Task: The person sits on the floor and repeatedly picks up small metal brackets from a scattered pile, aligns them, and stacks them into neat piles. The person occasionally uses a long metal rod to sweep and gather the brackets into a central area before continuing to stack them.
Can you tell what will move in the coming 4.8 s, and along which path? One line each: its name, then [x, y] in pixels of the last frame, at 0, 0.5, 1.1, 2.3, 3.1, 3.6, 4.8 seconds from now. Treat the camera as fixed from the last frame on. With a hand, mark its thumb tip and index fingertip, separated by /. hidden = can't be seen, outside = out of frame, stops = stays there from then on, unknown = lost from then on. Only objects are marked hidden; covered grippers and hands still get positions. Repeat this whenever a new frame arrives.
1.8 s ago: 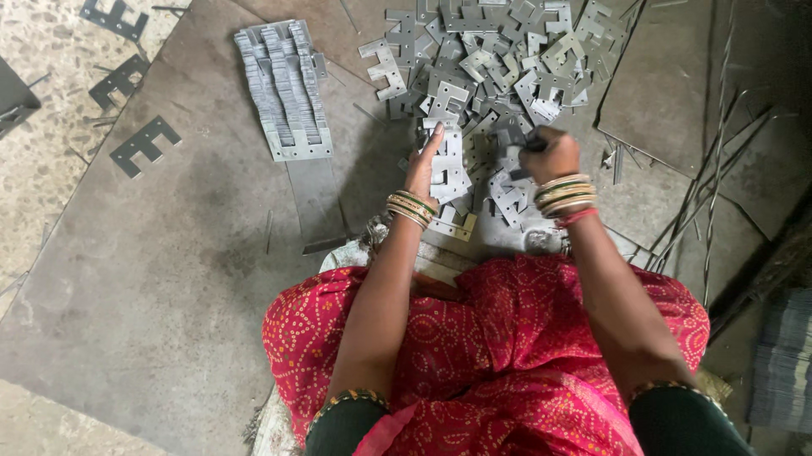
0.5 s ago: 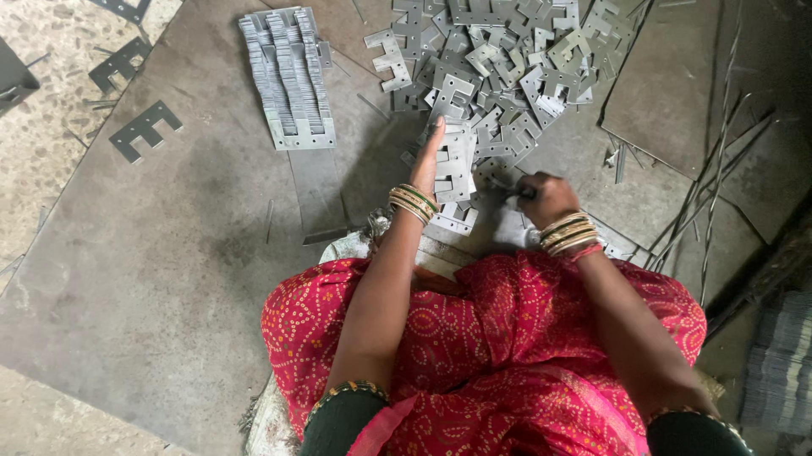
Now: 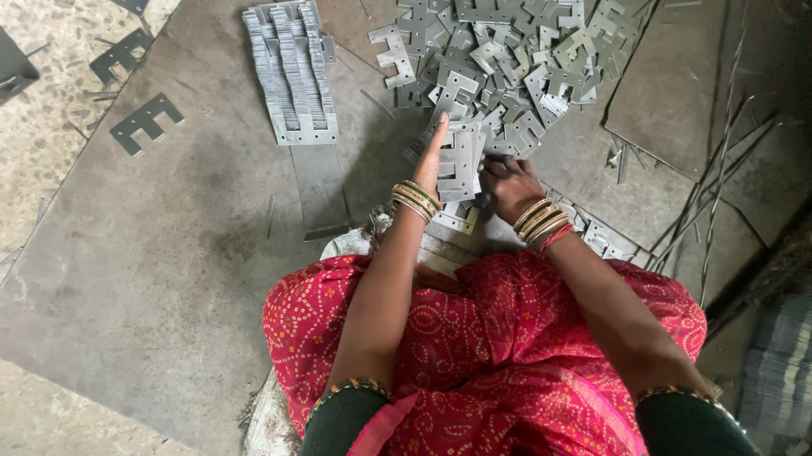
bunch of E-shaped metal brackets: [459, 161] [454, 161] [454, 155] [458, 159] [463, 162] [460, 164] [438, 180]
left hand: [440, 118]/[468, 131] [427, 111]/[463, 129] [432, 113]/[468, 130] [447, 120]/[469, 134] [450, 133]/[461, 130] [433, 120]/[447, 124] [420, 147]/[431, 147]
right hand: [495, 191]/[483, 169] [530, 157]/[527, 141] [511, 160]/[510, 141] [540, 158]/[519, 136] [516, 165]/[509, 140] [530, 165]/[527, 146] [468, 193]/[472, 165]

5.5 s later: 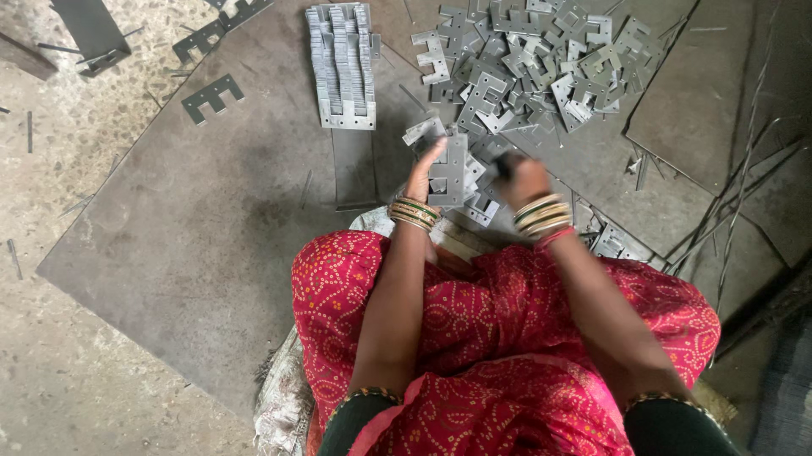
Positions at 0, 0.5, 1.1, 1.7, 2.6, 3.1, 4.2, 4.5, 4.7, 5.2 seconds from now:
left hand: [438, 143]/[449, 142] [435, 139]/[447, 140] [436, 140]/[446, 142] [424, 130]/[439, 132] [437, 136]/[452, 136] [443, 138]/[453, 137] [449, 143]/[460, 139] [440, 137]/[457, 142] [445, 141]/[457, 143] [434, 136]/[455, 137]
right hand: [495, 171]/[495, 164] [509, 194]/[511, 185] [483, 184]/[481, 169] [475, 196]/[508, 178] [522, 160]/[527, 153] [507, 186]/[525, 180] [547, 183]/[553, 167] [499, 190]/[515, 175] [474, 220]/[493, 205] [516, 185]/[517, 154]

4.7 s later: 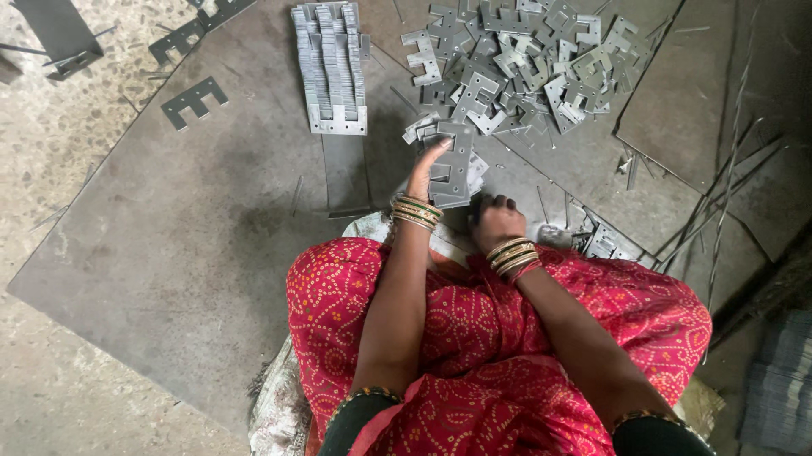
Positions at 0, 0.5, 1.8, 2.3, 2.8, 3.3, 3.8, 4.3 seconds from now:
bunch of E-shaped metal brackets: [452, 162] [458, 163] [473, 170] [523, 191] [509, 194] [476, 183] stops
left hand: [442, 140]/[454, 141] [431, 135]/[452, 135] [487, 163]/[483, 146] [493, 211]/[509, 174] [486, 216]/[493, 169] [456, 143]/[441, 162] [437, 135]/[454, 128] [442, 138]/[452, 128]
right hand: [473, 218]/[491, 203] [515, 183]/[515, 152] [505, 180]/[507, 166] [508, 212]/[556, 167] [509, 218]/[541, 171] [492, 208]/[508, 155] [479, 212]/[516, 154] [476, 208]/[517, 145]

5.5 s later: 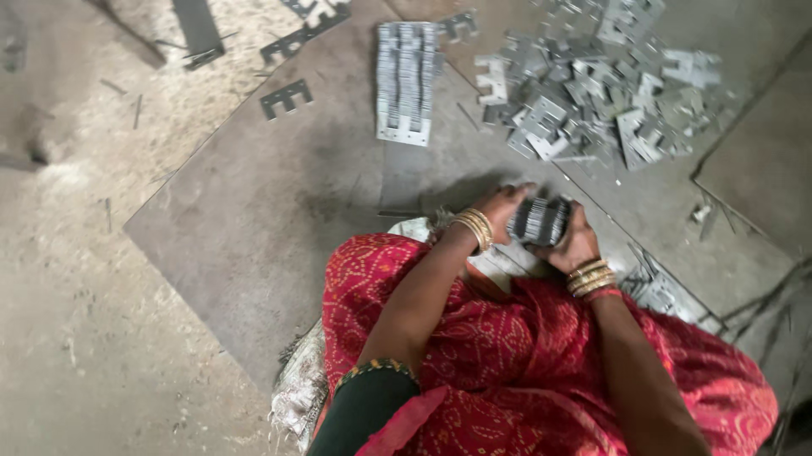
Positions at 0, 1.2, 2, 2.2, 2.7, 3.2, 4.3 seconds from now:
bunch of E-shaped metal brackets: [539, 220] [395, 114] hidden hidden hidden hidden hidden
long aligned stack of metal brackets: [406, 81] [406, 81] [396, 83] [395, 77] [392, 70] [404, 67] [404, 67]
left hand: [507, 243]/[533, 180] [397, 141]/[359, 78] [341, 0]/[357, 11] outside/[360, 10] outside [338, 41]/[373, 39] [349, 56]/[379, 58]
right hand: [528, 248]/[566, 200] [401, 141]/[430, 83] [392, 42]/[417, 17] [383, 43]/[407, 18] [495, 82]/[510, 44] [512, 126]/[522, 98] [480, 128]/[483, 100]

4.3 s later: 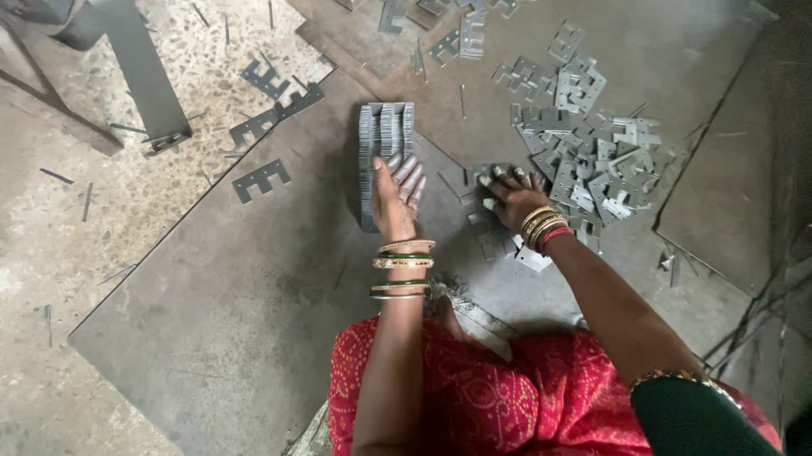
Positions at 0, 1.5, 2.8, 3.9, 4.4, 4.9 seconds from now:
left hand: [375, 165]/[398, 158] outside/[737, 449] [594, 412]/[606, 384] [594, 360]/[586, 346] [618, 363]/[616, 337] [565, 264]/[549, 249]
right hand: [488, 205]/[487, 177] outside outside [658, 218]/[657, 198] [659, 225]/[657, 211] [618, 225]/[621, 202]

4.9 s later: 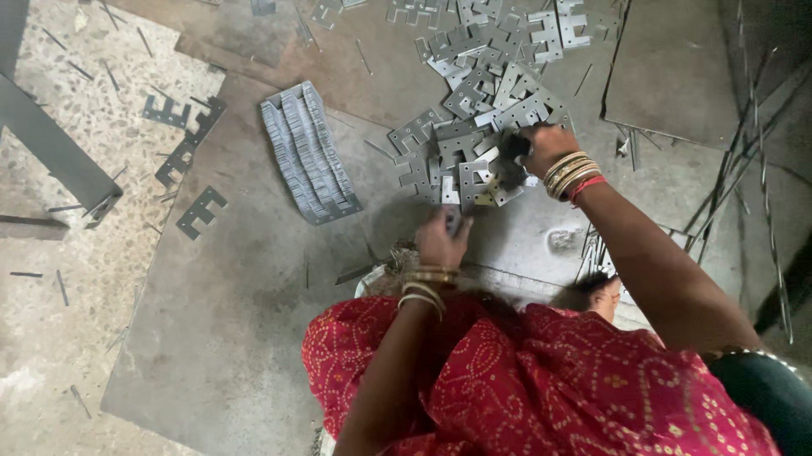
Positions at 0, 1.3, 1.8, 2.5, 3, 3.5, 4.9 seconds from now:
small bunch of E-shaped metal brackets: [453, 222] [482, 223] [456, 224] [445, 227] [443, 224] [430, 221] [449, 216]
left hand: [472, 222]/[456, 210] [471, 237]/[472, 224] [453, 211]/[445, 198] [440, 201]/[438, 199] [438, 213]/[435, 205] [425, 203]/[429, 195] [435, 193]/[451, 191]
right hand: [523, 163]/[523, 138] [503, 194]/[493, 188] [514, 180]/[509, 164] [523, 179]/[524, 163] [498, 203]/[497, 191] [501, 217]/[503, 204] [527, 172]/[540, 154]

